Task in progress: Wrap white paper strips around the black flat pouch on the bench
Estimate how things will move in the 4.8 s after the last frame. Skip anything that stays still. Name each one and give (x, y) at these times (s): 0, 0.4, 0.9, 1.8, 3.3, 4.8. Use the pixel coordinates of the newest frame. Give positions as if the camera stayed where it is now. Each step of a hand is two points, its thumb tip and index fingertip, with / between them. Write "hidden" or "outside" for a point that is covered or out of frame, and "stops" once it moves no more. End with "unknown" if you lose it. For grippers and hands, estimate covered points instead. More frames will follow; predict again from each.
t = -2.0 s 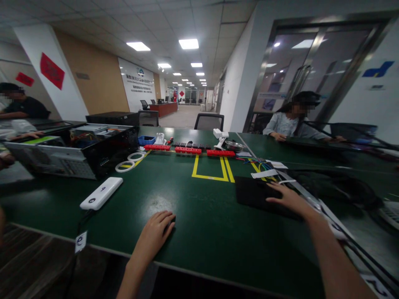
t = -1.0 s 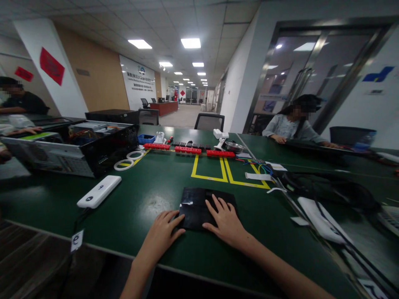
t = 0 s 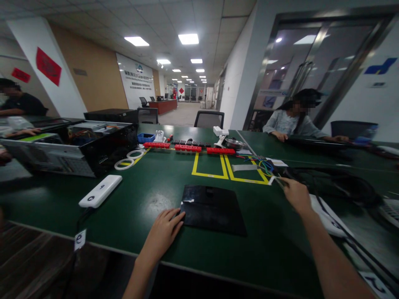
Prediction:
black flat pouch: (211, 209) (211, 209) (211, 209) (211, 209) (214, 205) (267, 193)
white folded paper strip: (262, 170) (220, 200) (204, 209) (204, 208) (206, 209) (274, 187)
left hand: (181, 221)/(187, 214) (172, 214)/(177, 204) (198, 229)/(202, 213) (208, 242)/(207, 215) (171, 216)/(173, 209) (170, 217)/(174, 212)
right hand: (283, 183)/(276, 178) (236, 199)/(226, 199) (219, 215)/(206, 210) (217, 234)/(206, 211) (208, 226)/(197, 213) (277, 188)/(269, 174)

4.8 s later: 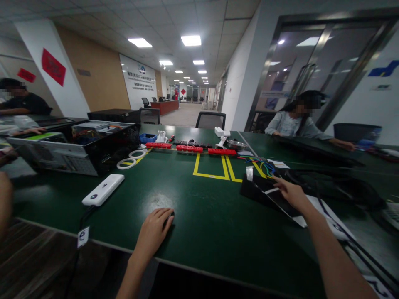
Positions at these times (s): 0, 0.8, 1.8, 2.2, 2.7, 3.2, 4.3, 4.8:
black flat pouch: (268, 195) (268, 195) (266, 192) (252, 193) (214, 207) (208, 209) (209, 206) (209, 206)
white folded paper strip: (276, 188) (285, 182) (277, 182) (277, 182) (277, 182) (277, 182) (247, 178) (203, 210)
left hand: (172, 217)/(176, 211) (173, 216)/(176, 211) (174, 217)/(176, 211) (174, 217)/(176, 211) (179, 221)/(182, 211) (188, 229)/(193, 214) (177, 209)/(179, 199) (188, 221)/(191, 210)
right hand: (279, 189)/(270, 175) (287, 184)/(285, 175) (260, 200)/(262, 187) (249, 206)/(245, 188) (213, 230)/(207, 201) (210, 225)/(203, 200) (265, 187)/(256, 183) (218, 215)/(205, 208)

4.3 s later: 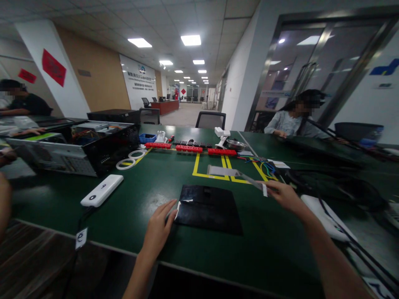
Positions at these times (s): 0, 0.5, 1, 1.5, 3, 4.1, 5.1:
black flat pouch: (208, 208) (208, 208) (208, 208) (208, 208) (208, 208) (260, 192) (266, 195)
white folded paper strip: (247, 179) (201, 212) (201, 211) (201, 210) (200, 211) (249, 190) (285, 183)
left hand: (176, 210)/(178, 200) (186, 223)/(189, 211) (206, 237)/(202, 213) (206, 236)/(202, 213) (179, 216)/(183, 206) (167, 214)/(170, 206) (167, 215)/(169, 207)
right hand: (265, 188)/(255, 184) (217, 217)/(204, 209) (211, 217)/(202, 211) (210, 221)/(200, 215) (215, 227)/(198, 216) (255, 204)/(245, 193) unknown

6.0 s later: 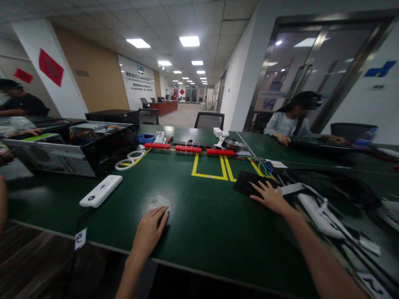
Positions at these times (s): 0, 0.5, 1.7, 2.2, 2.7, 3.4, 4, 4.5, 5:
black flat pouch: (262, 190) (250, 192) (207, 204) stops
white folded paper strip: (300, 187) (300, 187) (300, 187) (292, 183) (279, 177) (201, 207) stops
left hand: (167, 214)/(170, 207) (168, 214)/(171, 208) (179, 225)/(185, 216) (184, 223)/(191, 214) (181, 218)/(187, 211) (190, 224)/(194, 210) (207, 234)/(204, 211) stops
right hand: (252, 193)/(253, 184) (237, 199)/(237, 187) (330, 189)/(335, 193) unknown

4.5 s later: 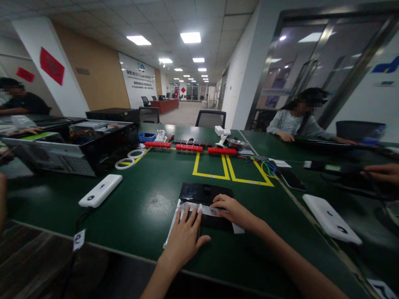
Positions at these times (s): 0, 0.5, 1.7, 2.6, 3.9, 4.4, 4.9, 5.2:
black flat pouch: (208, 205) (208, 205) (207, 208) (257, 195) (269, 198) (269, 198) (266, 198) (264, 197)
white folded paper strip: (201, 209) (200, 209) (196, 208) (249, 197) (266, 189) (283, 168) stops
left hand: (209, 236)/(204, 210) (207, 235)/(204, 211) (175, 219)/(180, 210) (170, 216)/(173, 209) stops
right hand: (219, 212)/(209, 209) (217, 210)/(207, 204) (205, 214)/(193, 203) (258, 211)/(246, 187) (289, 198)/(281, 194) (320, 189)/(325, 186) unknown

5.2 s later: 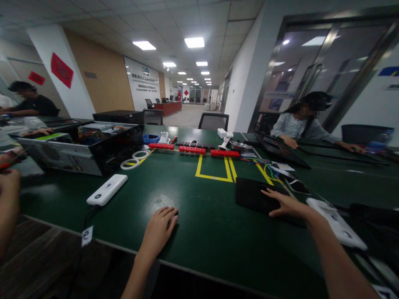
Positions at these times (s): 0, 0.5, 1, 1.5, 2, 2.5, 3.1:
black flat pouch: (266, 199) (237, 206) (213, 211) stops
white folded paper strip: (285, 170) (285, 170) (285, 170) (285, 170) (285, 170) (285, 170) (265, 163)
left hand: (176, 217)/(179, 210) (178, 218)/(180, 210) (192, 230)/(200, 217) (195, 230)/(203, 218) (194, 227)/(198, 214) (194, 222)/(198, 211) (188, 213)/(191, 202)
right hand: (270, 214)/(261, 190) (239, 227)/(231, 196) (217, 239)/(208, 204) (283, 184)/(283, 177) (319, 194)/(315, 197) (315, 196)/(310, 199) (294, 176)/(290, 171)

